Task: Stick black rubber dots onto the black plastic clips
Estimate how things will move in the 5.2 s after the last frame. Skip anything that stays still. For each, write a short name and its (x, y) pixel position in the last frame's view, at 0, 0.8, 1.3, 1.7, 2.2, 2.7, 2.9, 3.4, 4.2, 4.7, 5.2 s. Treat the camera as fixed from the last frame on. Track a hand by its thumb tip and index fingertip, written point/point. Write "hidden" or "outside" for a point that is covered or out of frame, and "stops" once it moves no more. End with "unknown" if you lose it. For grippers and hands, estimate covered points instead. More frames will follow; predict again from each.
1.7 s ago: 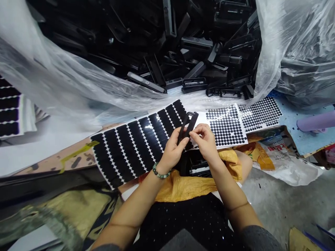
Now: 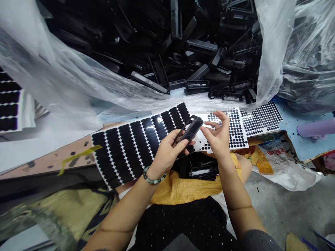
black plastic clip: (233, 97) (237, 94) (185, 134) (184, 134) (181, 133) (183, 132) (181, 129) (174, 114) (173, 131) (175, 134) hidden
black oblong rubber pad: hidden hidden hidden hidden hidden hidden hidden (196, 122) (188, 124) hidden hidden
left hand: (191, 138)/(187, 133) (186, 142)/(192, 136) (188, 139)/(187, 135) (185, 135)/(186, 131) (183, 136)/(184, 131) (184, 137)/(184, 132) (181, 134)/(181, 128) (179, 117)/(177, 111) (186, 136)/(172, 125) (187, 137)/(172, 130) (194, 175)/(203, 152)
right hand: (197, 126)/(209, 111) (223, 97)/(220, 98) (210, 121)/(209, 122) (199, 126)/(202, 126) (187, 134)/(188, 138) (184, 134)/(188, 138) (187, 129)/(194, 128) (197, 122)/(200, 126) (191, 127)/(194, 133) (188, 130)/(195, 114) (223, 99)/(220, 89)

